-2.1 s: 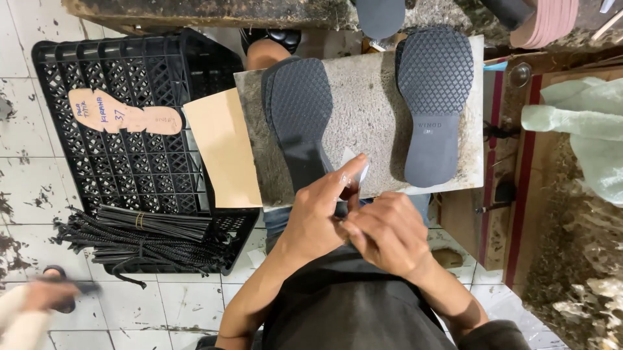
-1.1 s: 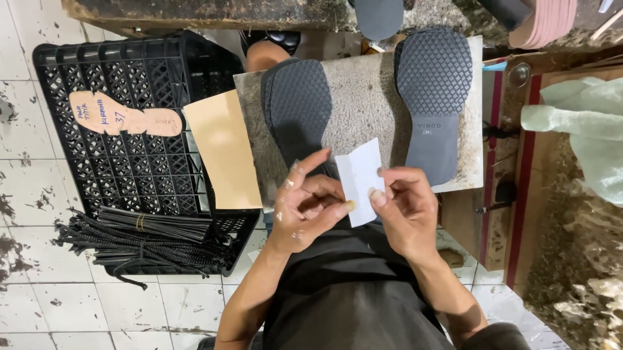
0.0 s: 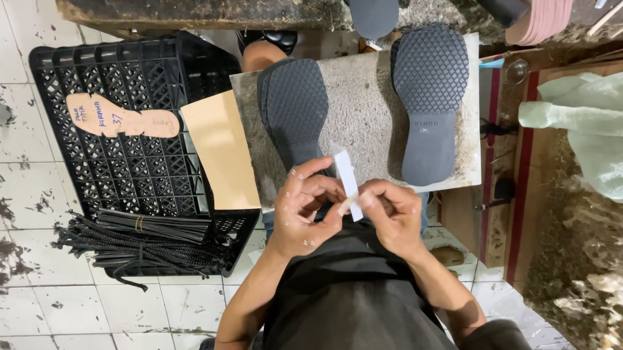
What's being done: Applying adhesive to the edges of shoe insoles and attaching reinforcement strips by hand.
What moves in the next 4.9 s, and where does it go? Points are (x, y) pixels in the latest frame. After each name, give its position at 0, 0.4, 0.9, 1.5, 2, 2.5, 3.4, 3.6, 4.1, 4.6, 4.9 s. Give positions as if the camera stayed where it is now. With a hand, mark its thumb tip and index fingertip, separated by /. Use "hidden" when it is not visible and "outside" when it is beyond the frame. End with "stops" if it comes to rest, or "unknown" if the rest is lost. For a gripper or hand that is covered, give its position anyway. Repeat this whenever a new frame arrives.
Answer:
white sticker sheet: (348, 184) (347, 184) (345, 185) (341, 173) (338, 170) (338, 175) (352, 174) (346, 173) (361, 163) stops
left hand: (347, 205)/(330, 156) (345, 203)/(327, 154) (344, 206)/(328, 155) (345, 193)/(322, 145) (342, 190)/(321, 144) (344, 207)/(314, 150) (351, 207)/(329, 154) (347, 203)/(323, 152) (350, 199)/(367, 165) (353, 199)/(372, 174) (351, 201)/(364, 167)
right hand: (360, 192)/(355, 206) (359, 190)/(353, 207) (363, 194)/(356, 202) (359, 216)/(357, 211) (352, 240)/(349, 210) (352, 204)/(355, 196) (369, 190)/(357, 200) (382, 189)/(371, 193) (380, 199)/(379, 192) (364, 183)/(369, 182) (354, 208)/(362, 178)

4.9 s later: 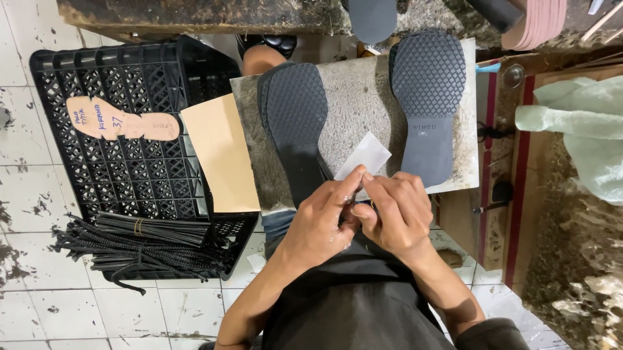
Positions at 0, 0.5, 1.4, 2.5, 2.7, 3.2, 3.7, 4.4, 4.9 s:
white sticker sheet: (363, 161) (360, 170) (341, 149) stops
black rubber shoe sole: (298, 136) (298, 136) (308, 145) (321, 148) (321, 144) (331, 145) (332, 147) (331, 145) (376, 47)
left hand: (351, 202)/(364, 167) (340, 204)/(321, 147) (321, 199)/(313, 165) (332, 201)/(335, 163) (330, 204)/(330, 163) (335, 204)/(341, 163) (337, 204)/(344, 164) (338, 205)/(329, 150) (315, 187)/(293, 148)
right hand: (354, 208)/(361, 179) (371, 177)/(381, 143) (338, 189)/(341, 183) (349, 197)/(351, 206) (349, 196)/(348, 203) (352, 196)/(347, 199) (349, 194)/(347, 200) (357, 180)/(368, 172) (392, 62)/(391, 41)

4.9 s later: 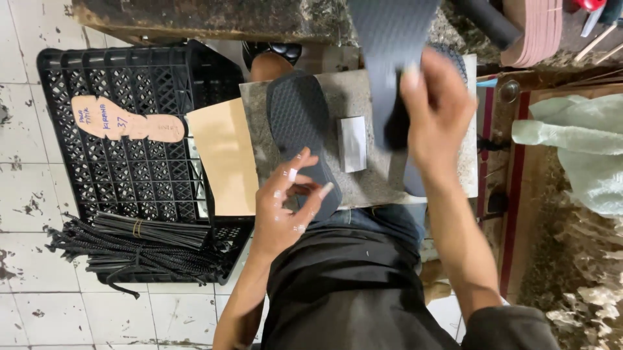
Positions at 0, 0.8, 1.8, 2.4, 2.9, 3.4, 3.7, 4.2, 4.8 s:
black rubber shoe sole: (392, 58) (381, 20) (381, 20) (381, 20) (381, 20) (381, 20) (381, 20) (381, 20) hidden
black rubber shoe sole: (305, 141) (290, 143) (360, 169) (348, 159) (349, 151) (350, 150) (351, 151) (362, 114) (364, 4)
left hand: (326, 190)/(307, 151) (288, 176)/(275, 152) (333, 208)/(362, 199) (341, 209)/(347, 165) (344, 209)/(345, 163) (343, 208)/(346, 162) (345, 206)/(350, 163) (338, 199)/(323, 150) (328, 178)/(292, 144)
right hand: (409, 72)/(406, 53) (306, 166)/(341, 145) (369, 196)/(358, 198) (367, 197)/(369, 208) (364, 192)/(362, 202) (360, 191)/(359, 197) (358, 190)/(359, 195) (376, 152)/(381, 130) (346, 11)/outside

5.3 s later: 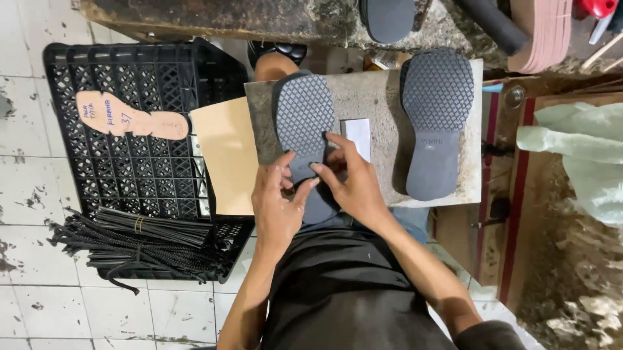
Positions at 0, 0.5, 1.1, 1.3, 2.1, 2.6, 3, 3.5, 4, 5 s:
black rubber shoe sole: (310, 148) (343, 164) (364, 174) (366, 175) (354, 168) (352, 164) (354, 162) (353, 146) (390, 4) (389, 33)
left hand: (311, 179)/(290, 154) (343, 205)/(344, 175) (341, 214)/(365, 209) (342, 216)/(364, 216) (348, 220)/(350, 164) (350, 217)/(348, 164) (352, 213)/(353, 163) (351, 211)/(341, 155) (332, 186)/(304, 148) (324, 196)/(325, 167)
right hand: (316, 169)/(328, 136) (363, 187)/(367, 177) (365, 207)/(357, 212) (366, 209)/(362, 218) (365, 207)/(361, 215) (362, 203)/(358, 208) (361, 200)/(358, 203) (368, 174)/(377, 156) (361, 10)/outside (324, 215)/(328, 171)

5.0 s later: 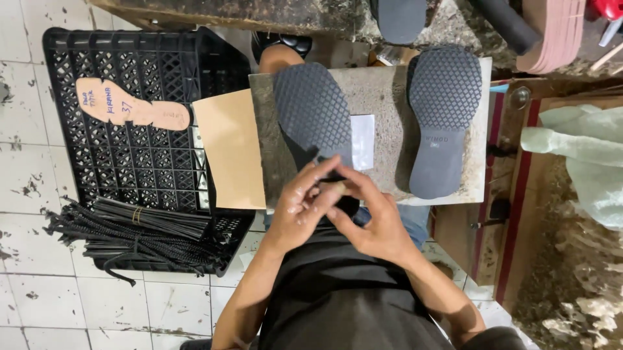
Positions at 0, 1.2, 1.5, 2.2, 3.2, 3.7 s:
black rubber shoe sole: (324, 142) (344, 158) (347, 158) (351, 148) (345, 146) (444, 117)
left hand: (328, 191)/(330, 161) (329, 203)/(357, 193) (338, 202)/(366, 183) (342, 203)/(347, 151) (337, 204)/(331, 157) (336, 176)/(304, 141)
right hand: (328, 209)/(334, 165) (353, 201)/(351, 202) (354, 203)/(351, 207) (361, 190)/(359, 194) (358, 187)/(382, 156) (439, 148)/(490, 121)

